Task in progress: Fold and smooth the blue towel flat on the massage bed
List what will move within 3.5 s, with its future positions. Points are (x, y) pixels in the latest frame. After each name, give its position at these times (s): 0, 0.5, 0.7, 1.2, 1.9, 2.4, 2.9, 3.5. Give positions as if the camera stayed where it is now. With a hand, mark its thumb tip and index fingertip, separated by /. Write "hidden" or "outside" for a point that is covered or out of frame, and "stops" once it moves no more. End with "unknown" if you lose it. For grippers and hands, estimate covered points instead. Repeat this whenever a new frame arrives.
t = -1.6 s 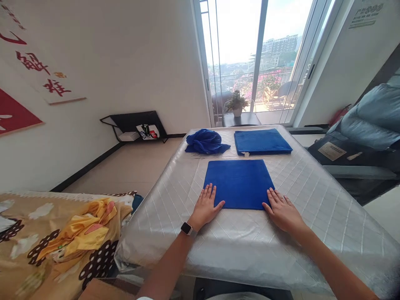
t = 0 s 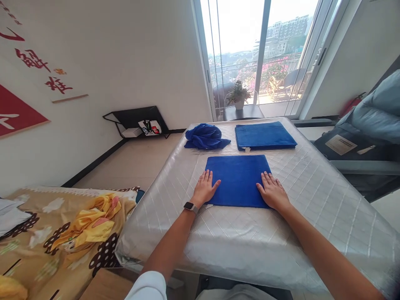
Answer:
left hand: (219, 181)/(211, 171) (220, 180)/(212, 171) (220, 180)/(211, 171) (220, 181)/(211, 172) (261, 173)/(256, 165) (221, 168)/(213, 163) stops
right hand: (258, 184)/(262, 174) (263, 170)/(266, 162) (258, 171)/(263, 163) (257, 172)/(260, 164) (258, 173)/(259, 165) (258, 172)/(261, 165) (258, 172)/(260, 163) (254, 162)/(258, 156)

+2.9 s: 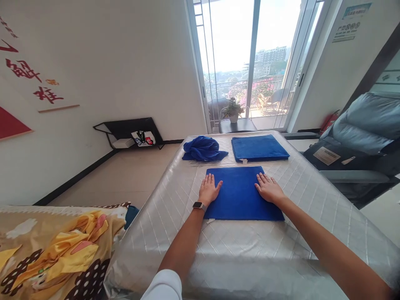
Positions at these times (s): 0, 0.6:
right hand: (256, 184)/(258, 176) (252, 175)/(255, 168)

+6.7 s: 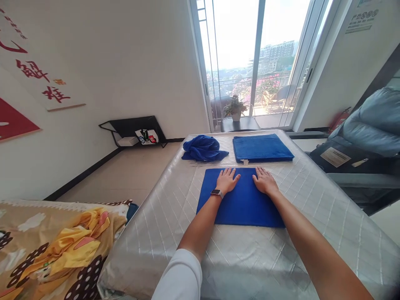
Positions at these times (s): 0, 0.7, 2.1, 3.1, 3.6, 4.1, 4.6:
left hand: (239, 175)/(234, 169) (238, 172)/(231, 167) (230, 172)/(223, 167) (216, 180)/(209, 174) (214, 180)/(207, 174) (217, 185)/(210, 178) (261, 176)/(257, 170)

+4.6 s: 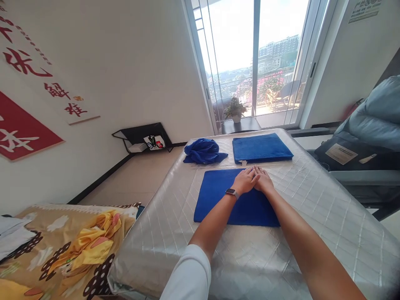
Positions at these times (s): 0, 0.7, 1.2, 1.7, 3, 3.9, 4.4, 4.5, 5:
left hand: (257, 177)/(254, 170) (218, 176)/(211, 171) (218, 176)/(212, 170) (246, 179)/(245, 173) (215, 187)/(209, 180) (221, 206)/(215, 193) (214, 209)/(207, 196) (214, 210)/(207, 196) (269, 221)/(263, 202)
right hand: (251, 176)/(253, 167) (251, 173)/(254, 166) (250, 182)/(254, 174) (252, 184)/(254, 175) (254, 198)/(258, 187) (254, 198)/(258, 187) (256, 214)/(261, 200) (257, 219)/(263, 204) (262, 221)/(263, 205)

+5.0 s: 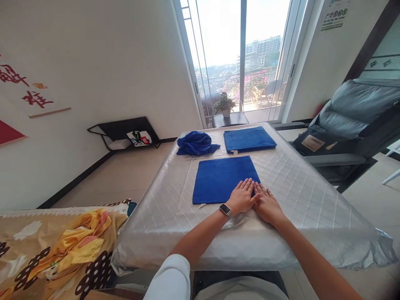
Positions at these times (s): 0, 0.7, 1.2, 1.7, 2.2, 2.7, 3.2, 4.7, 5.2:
left hand: (259, 196)/(253, 183) (210, 202)/(203, 190) (211, 204)/(203, 191) (246, 196)/(240, 181) (232, 184)/(225, 175) (212, 189)/(203, 180) unknown
right hand: (253, 199)/(253, 186) (250, 199)/(254, 186) (250, 191)/(252, 180) (247, 184)/(249, 174) (247, 183)/(249, 174) (248, 181)/(250, 172) (244, 171)/(247, 164) (242, 163)/(245, 157) (244, 165)/(245, 158)

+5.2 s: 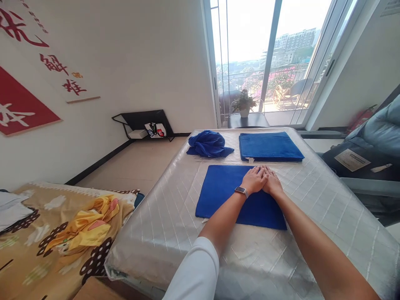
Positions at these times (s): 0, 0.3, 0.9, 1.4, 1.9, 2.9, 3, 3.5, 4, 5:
left hand: (266, 177)/(263, 168) (245, 174)/(240, 167) (222, 171)/(215, 165) (261, 175)/(256, 169) (239, 172)/(233, 166) (224, 170)/(217, 164) (223, 170)/(218, 162) (262, 181)/(257, 173) (220, 183)/(214, 175) (253, 197)/(248, 187)
right hand: (259, 176)/(261, 168) (257, 174)/(261, 166) (258, 173)/(262, 167) (259, 175)/(261, 167) (257, 174)/(261, 166) (256, 183)/(261, 174) (256, 183)/(261, 174) (259, 184)/(261, 175) (257, 183)/(261, 174) (260, 201)/(264, 189)

